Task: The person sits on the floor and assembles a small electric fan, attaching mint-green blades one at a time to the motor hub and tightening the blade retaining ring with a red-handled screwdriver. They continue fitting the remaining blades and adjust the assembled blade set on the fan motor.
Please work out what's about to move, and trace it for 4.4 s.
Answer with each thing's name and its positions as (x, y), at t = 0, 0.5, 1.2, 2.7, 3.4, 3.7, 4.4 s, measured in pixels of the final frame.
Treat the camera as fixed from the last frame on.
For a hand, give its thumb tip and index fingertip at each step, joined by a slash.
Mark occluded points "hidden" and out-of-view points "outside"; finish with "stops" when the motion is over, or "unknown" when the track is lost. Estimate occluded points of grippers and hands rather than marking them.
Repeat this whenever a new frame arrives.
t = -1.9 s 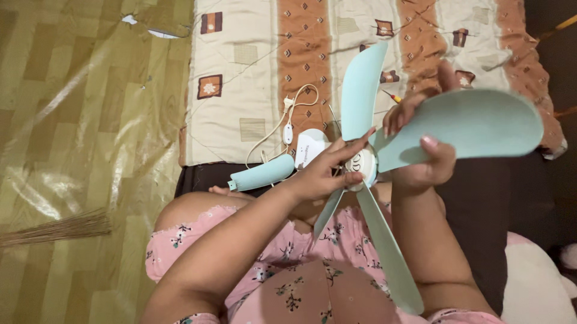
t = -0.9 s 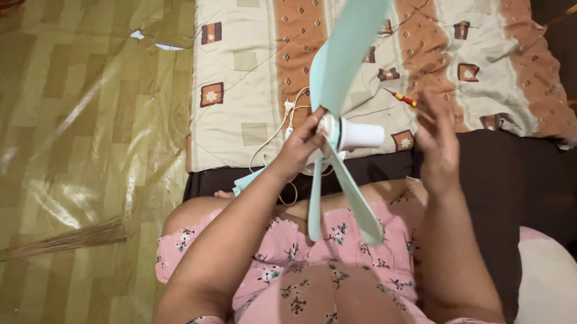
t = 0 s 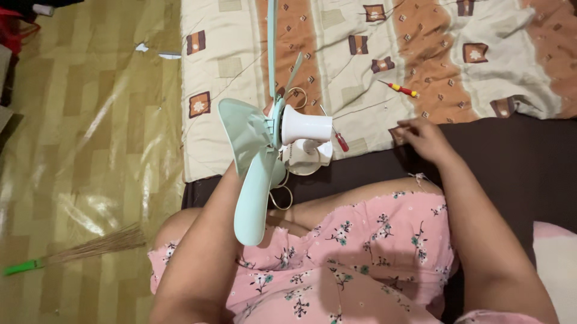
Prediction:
small fan with mint-green blades and white motor: (283, 126) (286, 127) (291, 133) (269, 128) (268, 124) (269, 128) (287, 132)
left hand: (296, 123)/(290, 111) (287, 112)/(291, 113) (285, 122)/(290, 120) (265, 138)/(284, 136) (271, 145)/(292, 144) (272, 149)/(294, 148) (266, 140)/(296, 138)
right hand: (399, 131)/(400, 124) (387, 120)/(392, 117) (387, 119)/(390, 115) (400, 113)/(401, 112) (407, 108)/(407, 107) (399, 96)/(401, 94) (319, 231)/(316, 224)

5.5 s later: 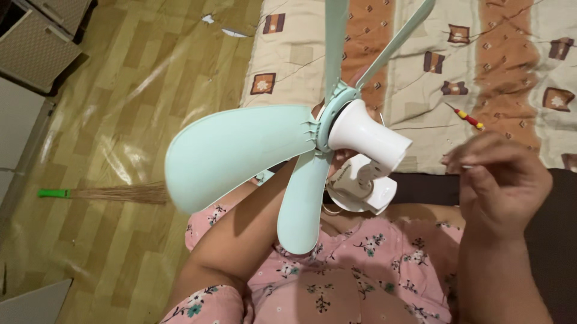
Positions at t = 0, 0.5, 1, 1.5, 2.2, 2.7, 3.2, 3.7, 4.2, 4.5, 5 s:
small fan with mint-green blades and white motor: (341, 123) (337, 109) (349, 117) (353, 121) (361, 126) (366, 129) (369, 127) (372, 132) (375, 135) (376, 137) (365, 124)
tiny metal screw: (467, 167) (373, 110) (351, 108) (353, 114) hidden hidden hidden hidden hidden hidden hidden
left hand: (336, 105)/(355, 114) (337, 89)/(355, 89) (359, 93)/(375, 93) (360, 93)/(376, 97) (358, 100)/(375, 108) (369, 101)/(386, 112) (364, 103)/(379, 114) (373, 106)/(387, 106) (378, 107)/(376, 99) (375, 109)/(388, 93) (389, 136)/(382, 125)
right hand: (468, 173)/(471, 165) (380, 115)/(380, 104) (359, 112)/(356, 102) (360, 118)/(358, 109) (368, 125)/(371, 118) (374, 130)/(380, 113) (375, 127)/(377, 115) (381, 136)/(378, 122) (384, 134)/(387, 124) (382, 137)/(387, 116) (410, 91)/(416, 90)

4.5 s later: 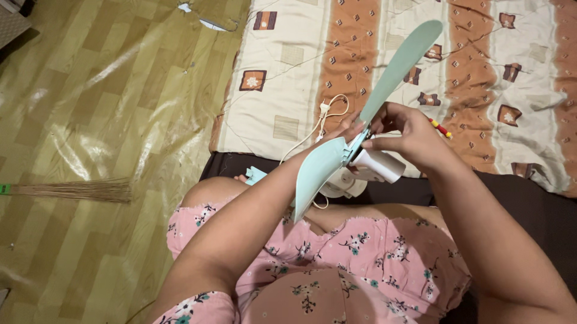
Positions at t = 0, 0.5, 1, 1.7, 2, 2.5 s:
small fan with mint-green blades and white motor: (356, 148) (345, 136) (340, 135) (346, 144) stops
left hand: (358, 122)/(366, 108) (367, 148)/(359, 138) (335, 112)/(346, 110) (340, 118)/(354, 114) (337, 125)/(365, 106) (346, 141)/(358, 109)
right hand: (367, 149)/(372, 129) (389, 108)/(393, 108) (378, 162)/(384, 157) (377, 149)/(377, 139) (376, 148)/(375, 137) (374, 153)/(373, 141)

